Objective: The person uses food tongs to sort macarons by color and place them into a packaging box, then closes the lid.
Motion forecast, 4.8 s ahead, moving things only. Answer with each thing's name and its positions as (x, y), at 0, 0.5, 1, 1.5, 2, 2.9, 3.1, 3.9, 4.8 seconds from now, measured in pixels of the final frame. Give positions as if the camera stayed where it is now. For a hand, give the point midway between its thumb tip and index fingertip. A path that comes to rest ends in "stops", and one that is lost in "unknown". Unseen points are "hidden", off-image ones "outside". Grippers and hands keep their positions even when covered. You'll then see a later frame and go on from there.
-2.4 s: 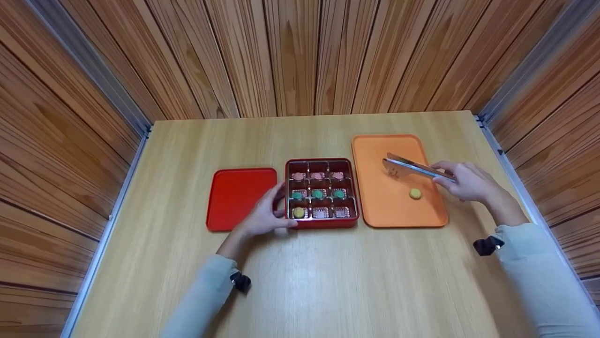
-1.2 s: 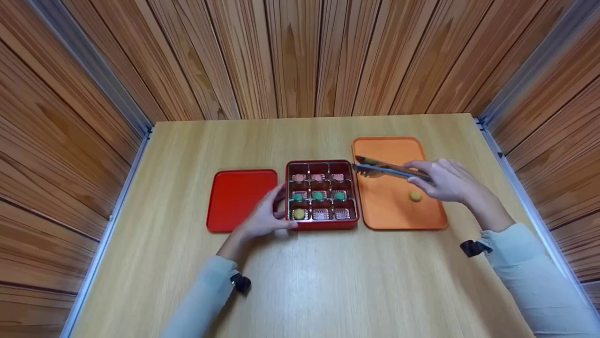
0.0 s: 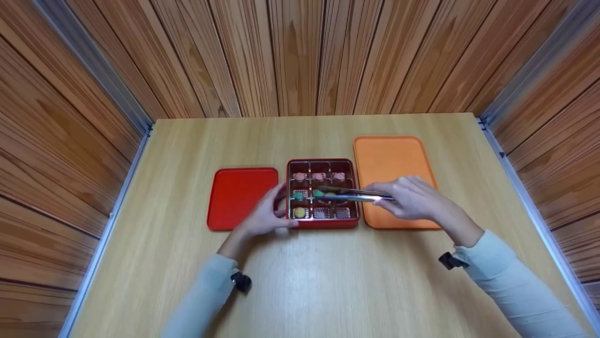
metal food tongs: (354, 195) (350, 202) (348, 203) (353, 198) (377, 192) (414, 187) (423, 185) (442, 190) (445, 191)
yellow macaron: (330, 195) (324, 203) (324, 214) stops
right hand: (374, 199) (367, 206) (366, 205) (373, 201) (395, 197) (430, 193) (440, 192) (457, 197) (459, 201)

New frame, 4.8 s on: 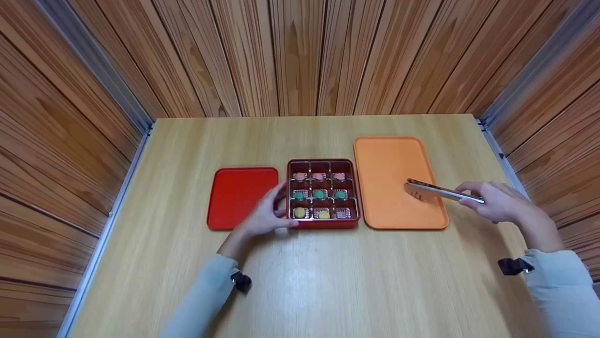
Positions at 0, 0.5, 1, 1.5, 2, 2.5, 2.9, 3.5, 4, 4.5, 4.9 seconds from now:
metal food tongs: (444, 192) (443, 191) (441, 185) (432, 180) (419, 176) (403, 179) (388, 185) (375, 196) (373, 200) (374, 197) (382, 190)
right hand: (459, 202) (459, 201) (456, 195) (448, 190) (438, 186) (425, 186) (412, 191) (397, 201) (395, 203) (395, 203) (402, 197)

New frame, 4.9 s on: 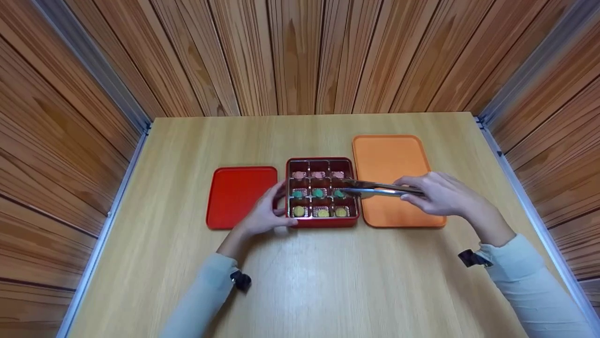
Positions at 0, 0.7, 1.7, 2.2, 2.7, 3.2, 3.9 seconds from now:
metal food tongs: (381, 189) (414, 177) (454, 163) (466, 165) (468, 168) (465, 173) (467, 179)
right hand: (401, 195) (431, 186) (464, 172) (476, 173) (479, 176) (474, 183) (482, 171)

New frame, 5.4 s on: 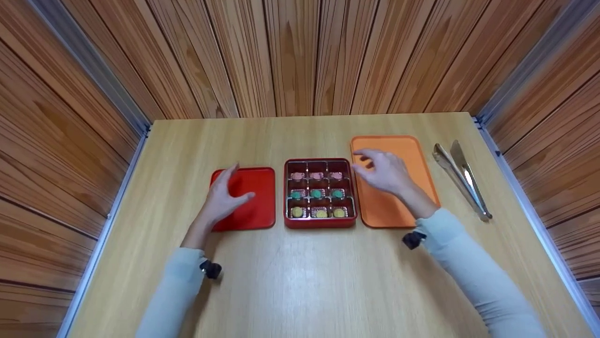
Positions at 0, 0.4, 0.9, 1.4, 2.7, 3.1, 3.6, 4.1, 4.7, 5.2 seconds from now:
left hand: (250, 179) (234, 185) (220, 199) (220, 205) (223, 210) (221, 211) (220, 214) (220, 216) (211, 212) (216, 210)
right hand: (357, 160) (323, 165) (289, 168) (271, 162) (252, 177) (252, 185) (256, 190) (257, 194) (251, 182) (253, 176)

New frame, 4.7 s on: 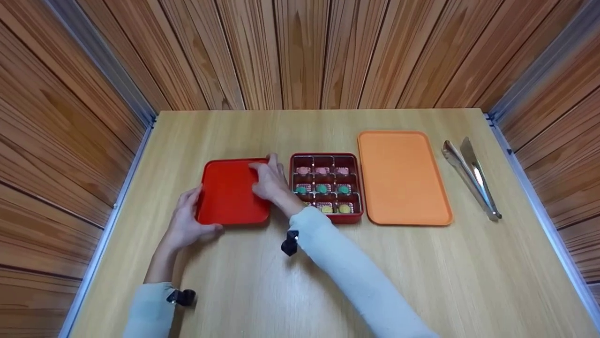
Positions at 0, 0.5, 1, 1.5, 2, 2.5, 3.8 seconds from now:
red square box lid: (235, 192) (239, 187) (254, 182) (277, 175) (299, 173) (314, 171) (324, 156)
left hand: (216, 204) (221, 202) (238, 202) (262, 193) (284, 188) (297, 186) (289, 151)
right hand: (256, 175) (259, 169) (273, 164) (296, 157) (317, 155) (333, 152) (353, 132)

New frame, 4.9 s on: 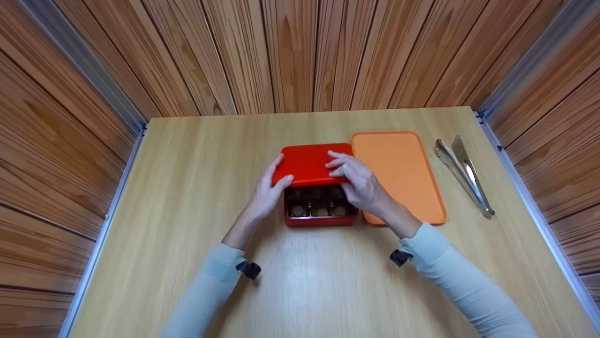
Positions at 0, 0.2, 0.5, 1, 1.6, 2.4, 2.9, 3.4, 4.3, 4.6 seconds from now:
red square box lid: (315, 165) (315, 170) (317, 177) (318, 182) (318, 185) stops
left hand: (292, 165) (294, 170) (297, 178) (301, 190) (301, 194) (303, 197) (304, 199) (303, 175) (307, 173) (306, 168)
right hand: (340, 175) (340, 182) (340, 193) (336, 204) (339, 203) (346, 179) (346, 180) (338, 176) (338, 170) (340, 163)

